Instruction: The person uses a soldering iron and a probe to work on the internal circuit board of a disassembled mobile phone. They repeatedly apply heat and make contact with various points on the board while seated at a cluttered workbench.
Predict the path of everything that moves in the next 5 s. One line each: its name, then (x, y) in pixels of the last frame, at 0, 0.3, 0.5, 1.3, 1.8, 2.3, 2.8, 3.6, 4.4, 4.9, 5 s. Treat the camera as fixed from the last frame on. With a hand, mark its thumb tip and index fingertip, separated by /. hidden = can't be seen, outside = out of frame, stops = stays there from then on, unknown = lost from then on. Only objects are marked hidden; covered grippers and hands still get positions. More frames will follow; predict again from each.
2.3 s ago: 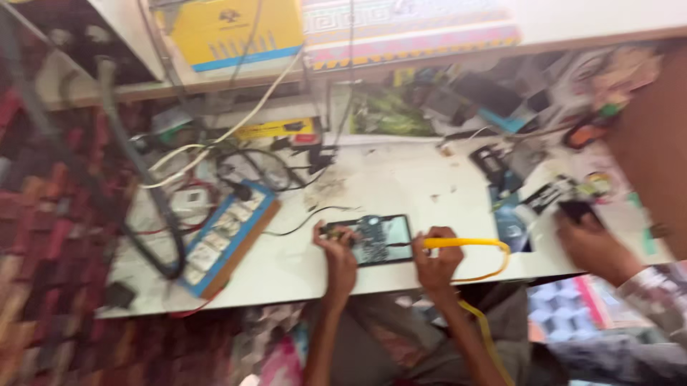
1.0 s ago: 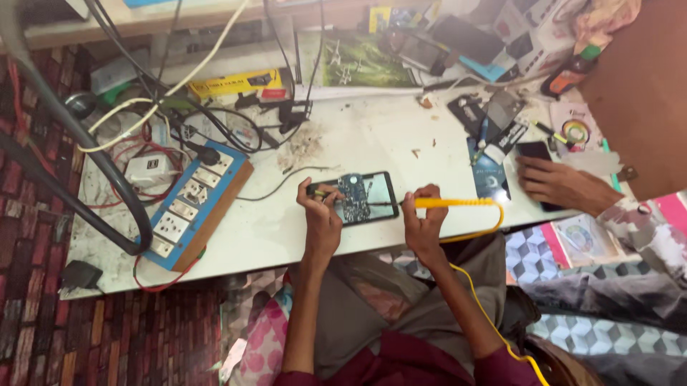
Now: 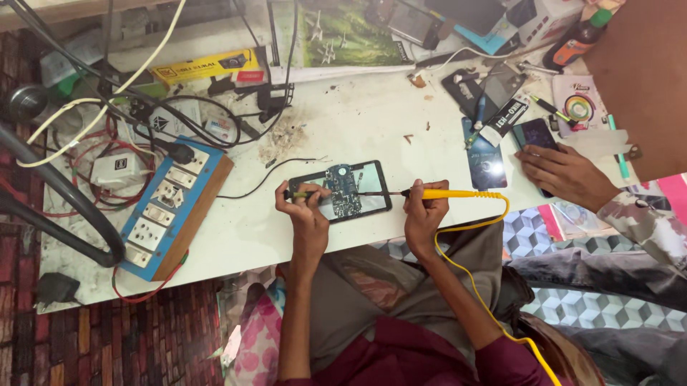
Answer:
small green and black screwdriver probe: (304, 194) (303, 196) (301, 197) (299, 199) (300, 201) (297, 200) stops
left hand: (314, 196)/(293, 181) (314, 204)/(294, 184) (315, 204)/(295, 184) (312, 202)/(290, 183) (313, 205)/(293, 187) (311, 209)/(291, 187) (310, 208)/(288, 187) (309, 210)/(288, 188) (307, 203)/(286, 187) stops

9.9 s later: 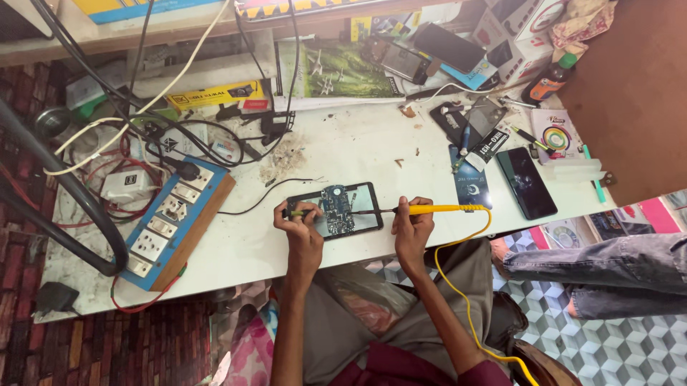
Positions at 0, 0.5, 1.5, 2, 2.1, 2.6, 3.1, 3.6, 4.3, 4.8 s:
yellow soldering iron: (420, 209) (420, 210) (419, 210) (417, 207) (417, 208) (419, 210) (427, 212) (420, 210) (435, 211) (433, 212)
right hand: (404, 199)/(409, 207) (403, 201)/(409, 208) (401, 203)/(411, 208) (399, 200)/(409, 203) (400, 200)/(409, 203) (401, 204)/(410, 206) (412, 201)/(418, 209) (404, 203)/(413, 208) (421, 201)/(425, 206) (417, 204)/(419, 209)

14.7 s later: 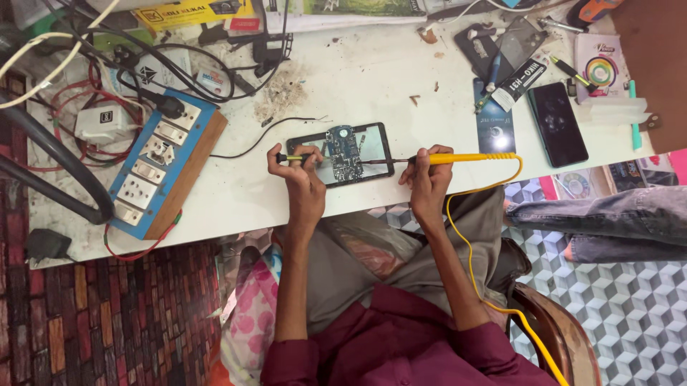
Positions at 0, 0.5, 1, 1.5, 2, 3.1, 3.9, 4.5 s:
right hand: (426, 150)/(427, 154) (426, 150)/(427, 155) (425, 149)/(427, 153) (412, 156)/(419, 154) (415, 153)/(420, 153) (413, 153)/(419, 154) (413, 153)/(418, 155) (408, 155)/(416, 154)

